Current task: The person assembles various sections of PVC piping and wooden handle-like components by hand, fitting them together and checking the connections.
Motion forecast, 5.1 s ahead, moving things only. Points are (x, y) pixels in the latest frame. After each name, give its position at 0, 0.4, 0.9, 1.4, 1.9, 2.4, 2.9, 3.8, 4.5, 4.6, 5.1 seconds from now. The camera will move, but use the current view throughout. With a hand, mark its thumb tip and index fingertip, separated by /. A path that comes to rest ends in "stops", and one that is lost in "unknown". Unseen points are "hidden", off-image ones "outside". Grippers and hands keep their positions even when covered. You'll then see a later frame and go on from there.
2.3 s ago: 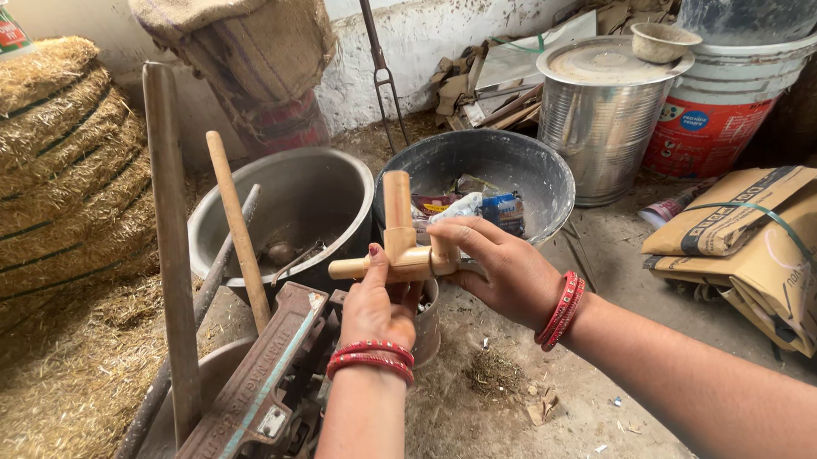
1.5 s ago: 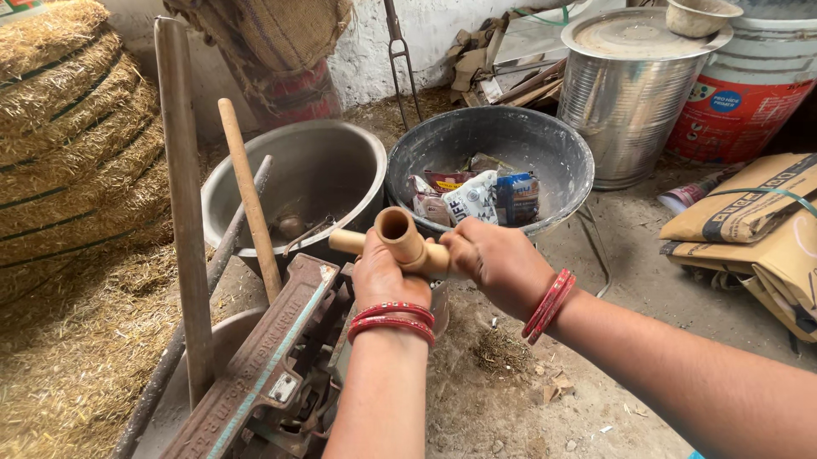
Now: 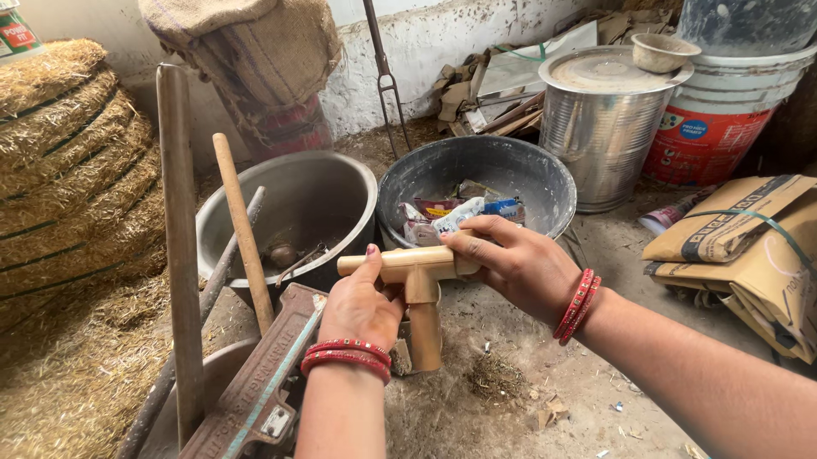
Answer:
beige PVC tee fitting with short pipe: (420, 278) (411, 286) (400, 283) (427, 257) (444, 265) (464, 263) (469, 274) (484, 226) (540, 256) (553, 260) (536, 294)
beige PVC pipe with elbow: (377, 265) (366, 275) (351, 277) (386, 235) (398, 247) (420, 258) (424, 263) (433, 213) (488, 262) (495, 267) (516, 297)
left hand: (370, 248)/(384, 255) (340, 257)/(363, 257) (335, 253)/(363, 256) (417, 252)/(414, 249) (420, 243)/(433, 258) (388, 234)/(417, 246) (402, 233)/(419, 247) (371, 257)/(400, 256) (494, 233)/(508, 245) (504, 236)/(521, 248) (478, 261)/(508, 271)
right hand: (469, 274)/(443, 236) (452, 294)/(436, 238) (440, 297)/(436, 254) (475, 232)/(465, 249) (465, 266)/(466, 237) (497, 292)/(488, 243) (489, 267)/(488, 255) (517, 195)/(503, 217) (568, 226)/(559, 241) (578, 250)/(564, 247) (561, 238)/(561, 196)

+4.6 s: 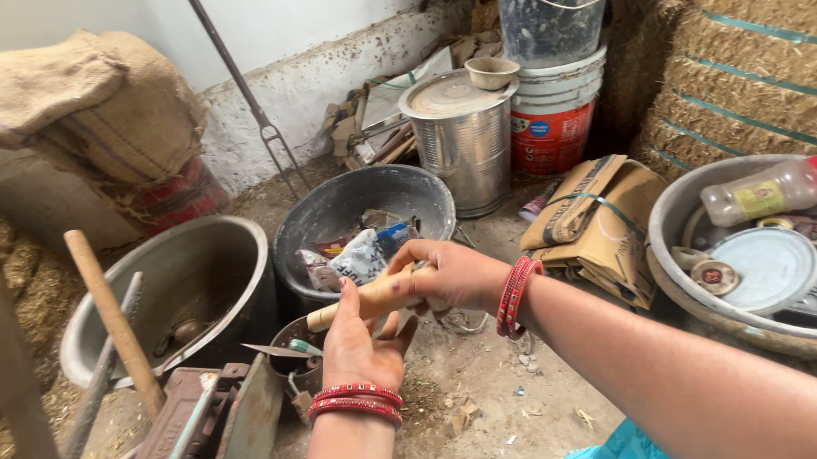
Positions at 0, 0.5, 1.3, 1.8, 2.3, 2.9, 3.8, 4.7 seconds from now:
beige PVC tee fitting with short pipe: (387, 295) (383, 326) (344, 336) (361, 310) (378, 312) (356, 299) (342, 288) (341, 303)
beige PVC pipe with elbow: (337, 314) (366, 333) (320, 316) (349, 282) (379, 280) (376, 272) (383, 275) (379, 287)
left hand: (342, 284)/(368, 287) (331, 308)/(364, 308) (308, 299)/(325, 301) (357, 281)/(352, 274) (386, 297)/(363, 278) (372, 303)/(352, 279) (346, 308)/(312, 273) (295, 297)/(321, 296)
right hand: (393, 286)/(393, 281) (384, 276)/(388, 237) (369, 326)/(388, 317) (369, 294)/(370, 246) (371, 290)/(371, 270) (361, 268)/(377, 274) (393, 293)/(393, 271) (388, 295)/(375, 278)

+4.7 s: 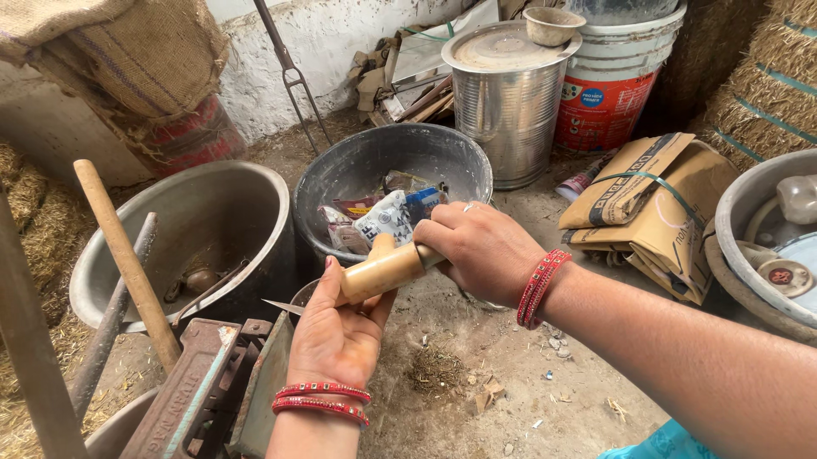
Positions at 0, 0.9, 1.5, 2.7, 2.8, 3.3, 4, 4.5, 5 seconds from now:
beige PVC tee fitting with short pipe: (380, 270) (420, 240) (453, 199) (447, 184) (447, 183) (420, 236) (384, 275) (384, 281) (393, 339)
beige PVC pipe with elbow: (428, 255) (330, 269) (325, 276) (332, 274) (332, 273) (299, 286) (260, 280) (319, 246) (323, 246)
left hand: (326, 259)/(354, 260) (263, 264)/(273, 260) (253, 288)/(278, 289) (265, 284)/(283, 282) (264, 286)/(283, 282) (273, 269)/(291, 263) (248, 254)/(309, 238) (327, 238)/(356, 225) (368, 244)/(371, 244)
right hand: (437, 266)/(425, 244) (436, 258)/(423, 224) (481, 179)/(466, 198) (478, 164)/(459, 179) (477, 164)/(458, 180) (449, 210)/(431, 231) (406, 252)/(388, 294) (404, 251)/(399, 304) (383, 249)/(374, 242)

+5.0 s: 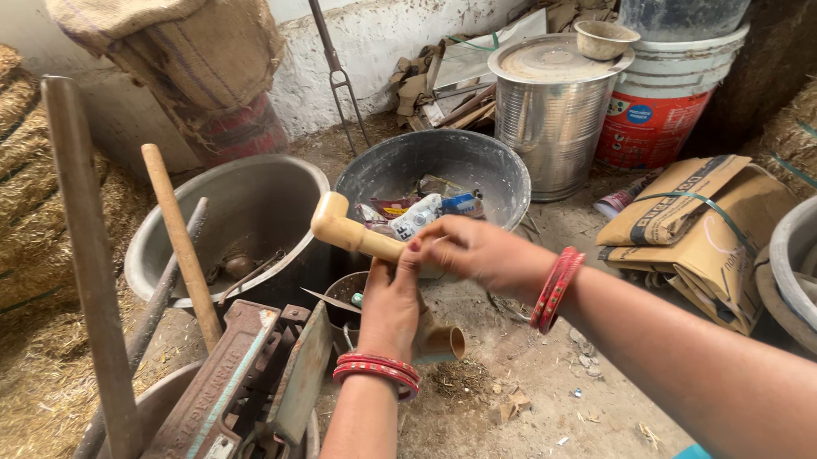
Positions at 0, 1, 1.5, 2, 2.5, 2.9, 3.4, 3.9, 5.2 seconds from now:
beige PVC tee fitting with short pipe: (431, 338) (402, 282) (410, 284) (392, 331) (356, 315) (364, 324) (349, 321) (347, 309) (439, 247)
beige PVC pipe with elbow: (370, 241) (462, 207) (463, 217) (425, 227) (417, 263) (409, 267) (419, 282) (422, 257) (354, 282)
left hand: (415, 242)/(415, 243) (421, 294)/(408, 258) (432, 297)/(417, 253) (415, 300)/(400, 269) (395, 304)/(396, 269) (400, 305)/(393, 273) (405, 312)/(406, 274) (400, 299)/(401, 252) (317, 258)/(326, 252)
right hand: (428, 248)/(418, 241) (440, 241)/(432, 232) (437, 259)/(432, 235) (453, 209)/(448, 210) (426, 255)/(418, 251) (432, 285)/(408, 239) (430, 285)/(431, 271) (435, 229)/(447, 258) (444, 275)/(437, 220)

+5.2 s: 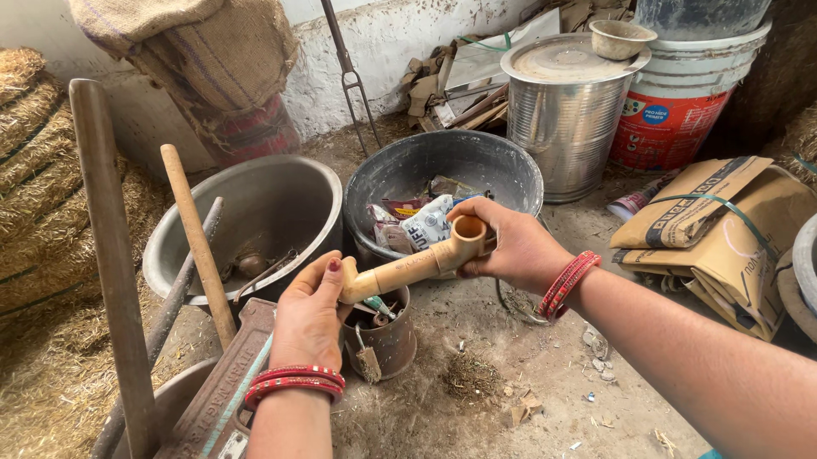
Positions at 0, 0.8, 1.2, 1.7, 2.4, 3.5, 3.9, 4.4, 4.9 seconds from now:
beige PVC tee fitting with short pipe: (453, 249) (457, 254) (447, 239) (458, 252) (457, 234) (462, 263) (434, 256) (427, 269) (450, 266)
beige PVC pipe with elbow: (368, 283) (367, 276) (355, 282) (364, 265) (358, 275) (367, 262) (348, 272) (350, 289) (356, 287)
left hand: (332, 259)/(340, 252) (330, 262)/(343, 245) (328, 272)/(343, 272) (344, 268)/(336, 250) (341, 273)/(352, 268) (350, 277)/(339, 241) (319, 269)/(329, 266) (332, 275)/(341, 277) (346, 276)/(345, 263)
right hand: (458, 276)/(451, 221) (460, 267)/(456, 225) (455, 262)/(451, 211) (461, 259)/(458, 225) (462, 250)/(458, 202) (469, 245)/(458, 257) (434, 271)/(443, 219) (425, 294)/(424, 234) (439, 267)/(448, 229)

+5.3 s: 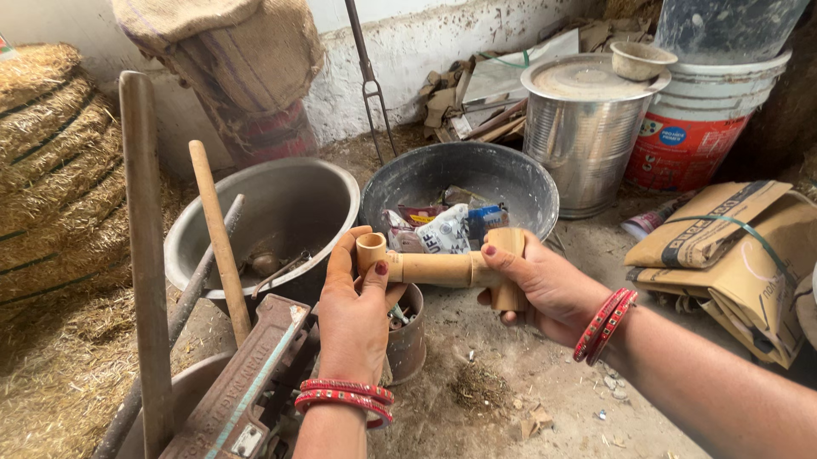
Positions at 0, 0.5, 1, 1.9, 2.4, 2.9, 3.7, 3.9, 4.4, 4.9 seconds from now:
beige PVC tee fitting with short pipe: (489, 269) (482, 247) (433, 267) (397, 306) (392, 288) (396, 277) (415, 270) (404, 278) (405, 291) (406, 286)
beige PVC pipe with elbow: (387, 264) (385, 237) (343, 259) (400, 244) (385, 233) (373, 226) (428, 229) (417, 242) (406, 268) (421, 254)
left hand: (384, 263)/(373, 233) (358, 247)/(352, 245) (365, 256)/(355, 254) (402, 263)/(379, 233) (392, 258)/(356, 235) (390, 242)/(361, 230) (393, 259)/(380, 236) (385, 274)/(377, 263) (412, 303)/(396, 291) (369, 282)/(376, 281)
right hand: (490, 246)/(491, 245) (486, 227)/(478, 226) (469, 251)/(448, 230) (413, 249)/(402, 227) (374, 249)/(376, 218) (364, 242)/(375, 218) (416, 238)/(429, 211) (410, 252)/(420, 225) (405, 277)/(401, 259) (411, 257)/(424, 240)

